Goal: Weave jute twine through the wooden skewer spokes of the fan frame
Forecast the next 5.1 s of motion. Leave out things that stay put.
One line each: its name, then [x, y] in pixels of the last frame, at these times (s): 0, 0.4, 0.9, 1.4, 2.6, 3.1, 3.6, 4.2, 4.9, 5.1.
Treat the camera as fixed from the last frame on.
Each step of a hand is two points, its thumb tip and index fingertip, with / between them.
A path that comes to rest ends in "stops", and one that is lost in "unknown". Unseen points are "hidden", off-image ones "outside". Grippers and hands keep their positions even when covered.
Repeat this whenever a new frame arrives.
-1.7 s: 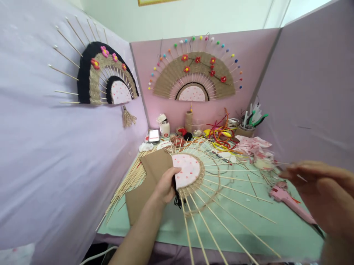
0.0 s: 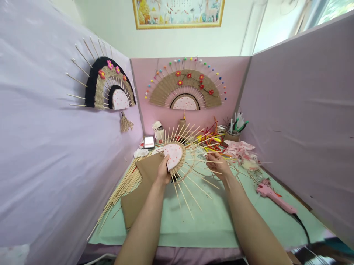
fan frame with wooden skewer spokes: [179, 157] [180, 158] [171, 156] [176, 157] [176, 158] [187, 165] [182, 161] [190, 158] [181, 160] [177, 164]
jute twine strand: [201, 163] [202, 164] [205, 165] [205, 165] [207, 166] [208, 161] [202, 167] [204, 169] stops
left hand: [170, 156]/[173, 153] [171, 156]/[173, 154] [162, 154]/[164, 153] [166, 155]/[168, 154] [166, 155]/[169, 155] [177, 162]/[181, 160] [172, 158]/[175, 157] [170, 155]/[171, 156] [172, 169]/[184, 168] [168, 178]/[180, 170]
right hand: [208, 155]/[209, 153] [208, 156]/[208, 152] [224, 152]/[224, 149] [215, 153]/[217, 150] [221, 150]/[223, 148] [205, 155]/[207, 154] [207, 159]/[200, 156] [206, 157]/[200, 157] [208, 168]/[199, 163] [211, 173]/[208, 172]

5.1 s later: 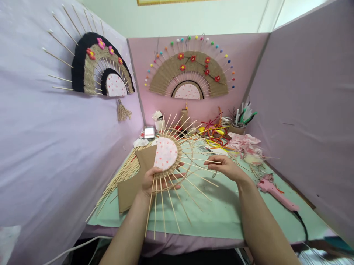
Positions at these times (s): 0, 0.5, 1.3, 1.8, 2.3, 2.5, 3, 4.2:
fan frame with wooden skewer spokes: [173, 155] [171, 156] [170, 156] [176, 162] [178, 165] [172, 163] [173, 164] [180, 171]
jute twine strand: [202, 165] [203, 162] [205, 161] [204, 160] [205, 158] [203, 159] [208, 158] [212, 158]
left hand: [163, 169]/[176, 161] [161, 172]/[174, 158] [160, 170]/[175, 161] [160, 178]/[178, 165] [163, 182]/[181, 170] [158, 180]/[175, 168] [160, 181]/[176, 167] [165, 187]/[183, 175]
right hand: [208, 166]/[206, 165] [216, 154]/[218, 156] [219, 153]/[222, 155] [207, 158]/[206, 159] [210, 154]/[212, 159] [213, 152]/[214, 157] [222, 149]/[220, 149] [226, 148]/[225, 147]

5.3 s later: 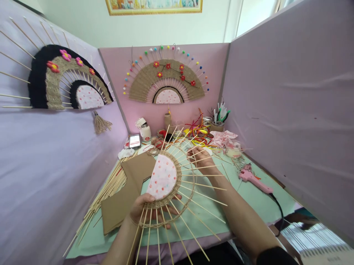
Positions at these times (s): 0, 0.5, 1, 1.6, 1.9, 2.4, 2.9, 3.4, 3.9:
fan frame with wooden skewer spokes: [171, 180] [174, 173] [176, 180] [157, 182] [156, 183] [160, 185] stops
jute twine strand: [191, 156] [183, 153] [185, 153] [171, 147] [173, 146] [178, 146] [172, 149] [162, 148] [166, 148]
left hand: [154, 201]/[174, 187] [165, 188]/[170, 191] [172, 152]/[175, 150] [143, 156]/[150, 141] [142, 159]/[150, 144] [147, 160]/[154, 145] [147, 161]/[154, 145] [145, 161]/[153, 145] [149, 160]/[155, 146]
right hand: [193, 149]/[193, 150] [181, 148]/[176, 148] [185, 146]/[182, 149] [163, 131]/[165, 132] [170, 126]/[172, 126] [176, 127]/[175, 124] [165, 135]/[164, 130] [156, 142]/[154, 137] [163, 136]/[161, 131]

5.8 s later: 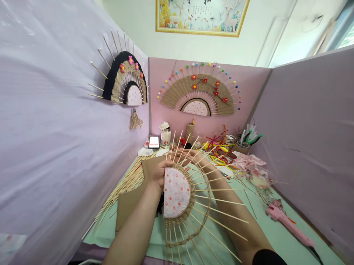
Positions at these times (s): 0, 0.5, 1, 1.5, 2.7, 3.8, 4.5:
fan frame with wooden skewer spokes: [185, 193] [180, 171] [200, 155] [223, 148] [215, 154] [224, 153] [227, 154]
jute twine strand: [188, 155] [200, 157] [198, 168] [197, 181] [197, 184] [195, 182] [195, 181]
left hand: [175, 163]/[181, 150] [165, 152]/[168, 143] [178, 147]/[170, 135] [172, 150]/[177, 159] [181, 158]/[181, 157] [172, 157]/[174, 158] [176, 157]/[175, 157]
right hand: [187, 155]/[187, 149] [219, 168]/[217, 165] [205, 181]/[200, 173] [226, 159]/[228, 155] [220, 163]/[220, 159] [230, 162]/[230, 157] [233, 163]/[235, 157]

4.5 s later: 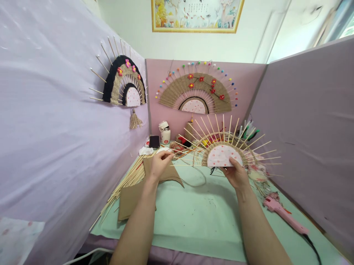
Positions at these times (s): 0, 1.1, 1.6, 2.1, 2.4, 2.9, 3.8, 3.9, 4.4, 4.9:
fan frame with wooden skewer spokes: [223, 150] [223, 148] [215, 150] [214, 155] [212, 153] [221, 155] [223, 151] [223, 151] [217, 153] [219, 153]
left hand: [174, 155]/[174, 155] [187, 166]/[191, 166] [184, 155]/[184, 157] [182, 156]/[183, 158] [182, 155]/[183, 157] [186, 159]/[186, 161] [177, 162]/[177, 165] [177, 162]/[177, 165] [191, 167]/[190, 169] [191, 166]/[191, 163]
right hand: [229, 158]/[231, 153] [228, 157]/[229, 153] [220, 159]/[222, 155] [208, 162]/[210, 158] [200, 158]/[197, 154] [206, 159]/[206, 157] [210, 159]/[210, 158] [211, 159]/[211, 158] [207, 160]/[205, 160] [208, 160]/[206, 159]

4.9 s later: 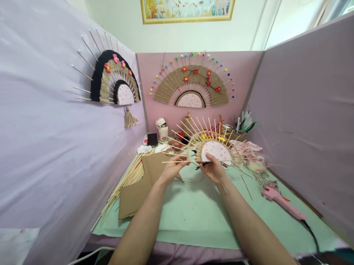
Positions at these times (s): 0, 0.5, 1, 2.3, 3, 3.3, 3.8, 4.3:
fan frame with wooden skewer spokes: [216, 146] [217, 147] [214, 147] [218, 146] [214, 147] [207, 150] [211, 149] [217, 147]
jute twine strand: [191, 172] [193, 173] [192, 173] [189, 174] [182, 176] [182, 184] [186, 183] [190, 177]
left hand: [188, 161]/[189, 158] [185, 160]/[186, 156] [190, 160]/[193, 164] [172, 154]/[174, 156] [167, 152]/[165, 154] [185, 160]/[182, 160] [179, 159]/[178, 149] [187, 161]/[186, 157]
right hand: [205, 154]/[203, 153] [208, 153]/[206, 152] [205, 155]/[202, 154] [209, 155]/[207, 154] [208, 157]/[205, 155] [202, 161]/[198, 159] [204, 157]/[201, 155] [207, 153]/[205, 152]

